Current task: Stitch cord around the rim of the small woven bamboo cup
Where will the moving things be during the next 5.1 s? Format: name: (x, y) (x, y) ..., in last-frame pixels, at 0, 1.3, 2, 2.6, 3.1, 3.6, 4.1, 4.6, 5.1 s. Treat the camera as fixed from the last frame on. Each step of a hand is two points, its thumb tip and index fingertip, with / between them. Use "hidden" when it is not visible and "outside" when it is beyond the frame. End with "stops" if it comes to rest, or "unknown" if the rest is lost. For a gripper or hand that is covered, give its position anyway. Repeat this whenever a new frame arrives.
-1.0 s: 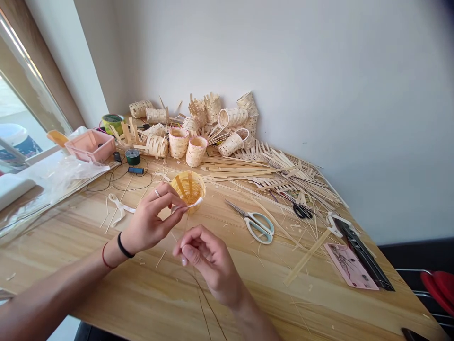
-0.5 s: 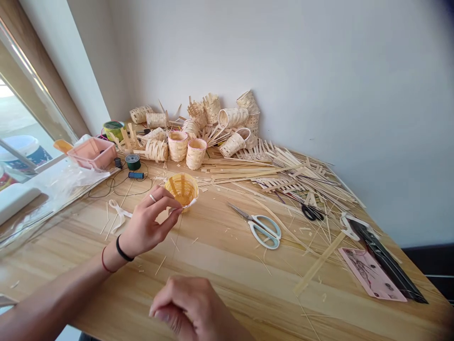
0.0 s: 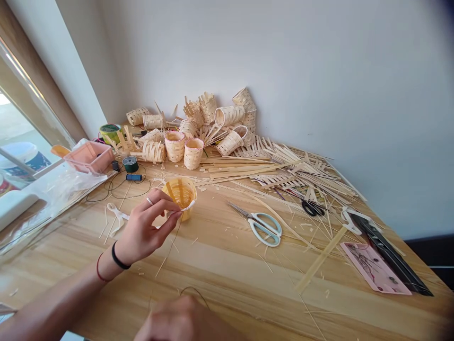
small woven bamboo cup: (179, 195) (197, 212) (196, 211) (189, 205) (194, 210) (194, 211) (196, 208) (193, 207) (197, 214)
thin brown cord: (192, 290) (209, 292) (205, 290) (202, 289) (201, 288) (202, 288) stops
white ribbon strip: (124, 216) (143, 217) (144, 218) (140, 218) stops
left hand: (177, 212)/(180, 214) (190, 233)/(194, 236) (191, 236)/(197, 238) (187, 226)/(191, 228) (188, 236)/(197, 239) (191, 237)/(198, 240) (192, 239)/(200, 234) (196, 237)/(196, 233) (190, 241)/(199, 242)
right hand: outside (202, 239)/(198, 249) (202, 241)/(202, 255) (199, 241)/(197, 256) (193, 243)/(192, 255) (199, 240)/(195, 251) (200, 241)/(196, 252) (205, 238)/(202, 248) (207, 239)/(202, 236)

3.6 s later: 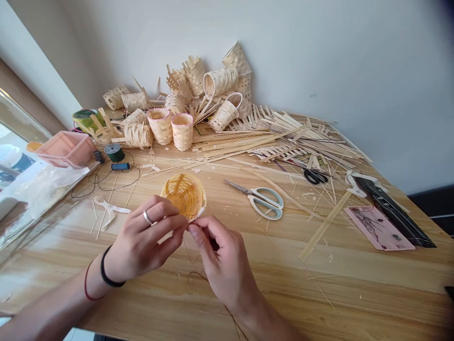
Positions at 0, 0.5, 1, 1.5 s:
right hand: (192, 226)/(189, 237) (193, 226)/(191, 238) (198, 222)/(196, 233) (200, 223)/(196, 221)

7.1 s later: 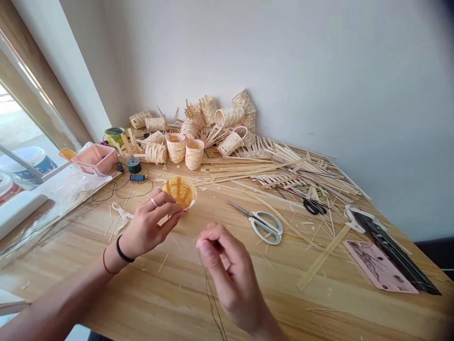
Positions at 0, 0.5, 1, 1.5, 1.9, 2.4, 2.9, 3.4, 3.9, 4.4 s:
small woven bamboo cup: (179, 193) (196, 194) (199, 200) (213, 224) (215, 229) (213, 229) (212, 229) (210, 226) (211, 216) (211, 214)
thin brown cord: (211, 294) (306, 293) (277, 285) (254, 283) (251, 294) (251, 305) (250, 305) (250, 306) (245, 303) (252, 314)
white ribbon strip: (127, 215) (136, 217) (143, 214) (151, 214) (153, 218) (156, 220) stops
left hand: (181, 211)/(184, 212) (195, 211)/(199, 213) (193, 219)/(201, 221) (201, 248)/(211, 253) (202, 256)/(213, 260) (205, 256)/(211, 262) (205, 258)/(213, 260) (207, 256)/(216, 257) (204, 242)/(211, 244) (204, 236)/(208, 237)
right hand: (201, 240)/(199, 256) (352, 212)/(342, 237) (299, 206)/(293, 227) (227, 235)/(225, 239) (232, 241)/(222, 250) (232, 245)/(222, 260) (230, 245)/(222, 262) (227, 244)/(219, 260) (220, 232)/(212, 231) (220, 230)/(212, 231)

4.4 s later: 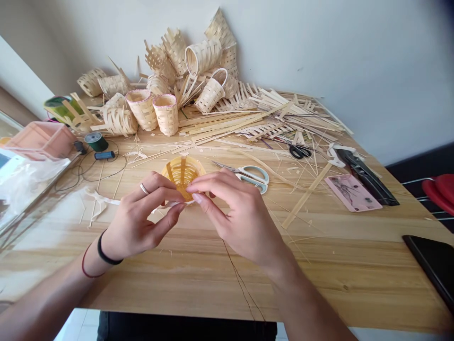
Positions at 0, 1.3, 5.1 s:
small woven bamboo cup: (184, 178) (170, 171) (138, 154)
thin brown cord: (234, 268) (222, 272) hidden
white ribbon strip: (111, 201) (94, 202) (83, 209)
left hand: (180, 203)/(184, 203) (172, 196)/(174, 200) (146, 169)/(145, 173)
right hand: (196, 193)/(186, 195) (191, 205)/(175, 219) unknown

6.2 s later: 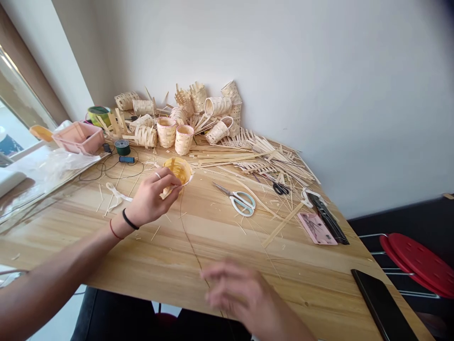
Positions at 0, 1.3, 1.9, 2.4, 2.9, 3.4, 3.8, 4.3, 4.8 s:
small woven bamboo cup: (177, 173) (177, 171) (189, 181) (191, 181) (190, 182) (194, 185) (197, 183) (195, 183) (193, 184)
thin brown cord: (194, 253) (173, 223) (212, 253) (213, 254) (215, 256) (217, 255) stops
white ribbon strip: (123, 197) (129, 192) (139, 190) (141, 189) (140, 189) (137, 188) (134, 187) (140, 189) (139, 189)
left hand: (179, 186)/(180, 189) (178, 184)/(179, 187) (184, 193)/(188, 194) (185, 195)/(190, 195) (183, 193)/(189, 192) (180, 189)/(189, 188) (173, 187)/(187, 183) (188, 199)/(193, 198) (187, 200)/(190, 200)
right hand: (204, 277)/(203, 289) (135, 289)/(145, 291) (195, 199)/(185, 203) (195, 201)/(186, 207) (205, 197)/(194, 196) (206, 193)/(197, 190) (207, 192)/(200, 194) (203, 195)/(195, 199) (204, 195)/(197, 200)

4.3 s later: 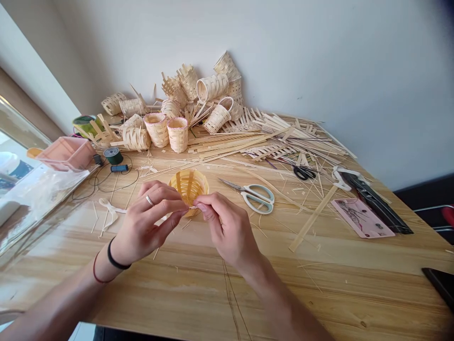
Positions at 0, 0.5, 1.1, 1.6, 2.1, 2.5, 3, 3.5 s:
small woven bamboo cup: (189, 189) (188, 190) (182, 189) (182, 189) (182, 189) (181, 188) (182, 189) (179, 187)
thin brown cord: (229, 289) (230, 289) (232, 294) (231, 301) (231, 302) (232, 303) (237, 315) (235, 311)
right hand: (201, 203)/(193, 208) (203, 202)/(195, 210) (203, 207)/(193, 209) (193, 215)/(187, 223) (192, 217)/(188, 228) (191, 216)/(187, 227) (189, 215)/(186, 225) (188, 217)/(189, 229)

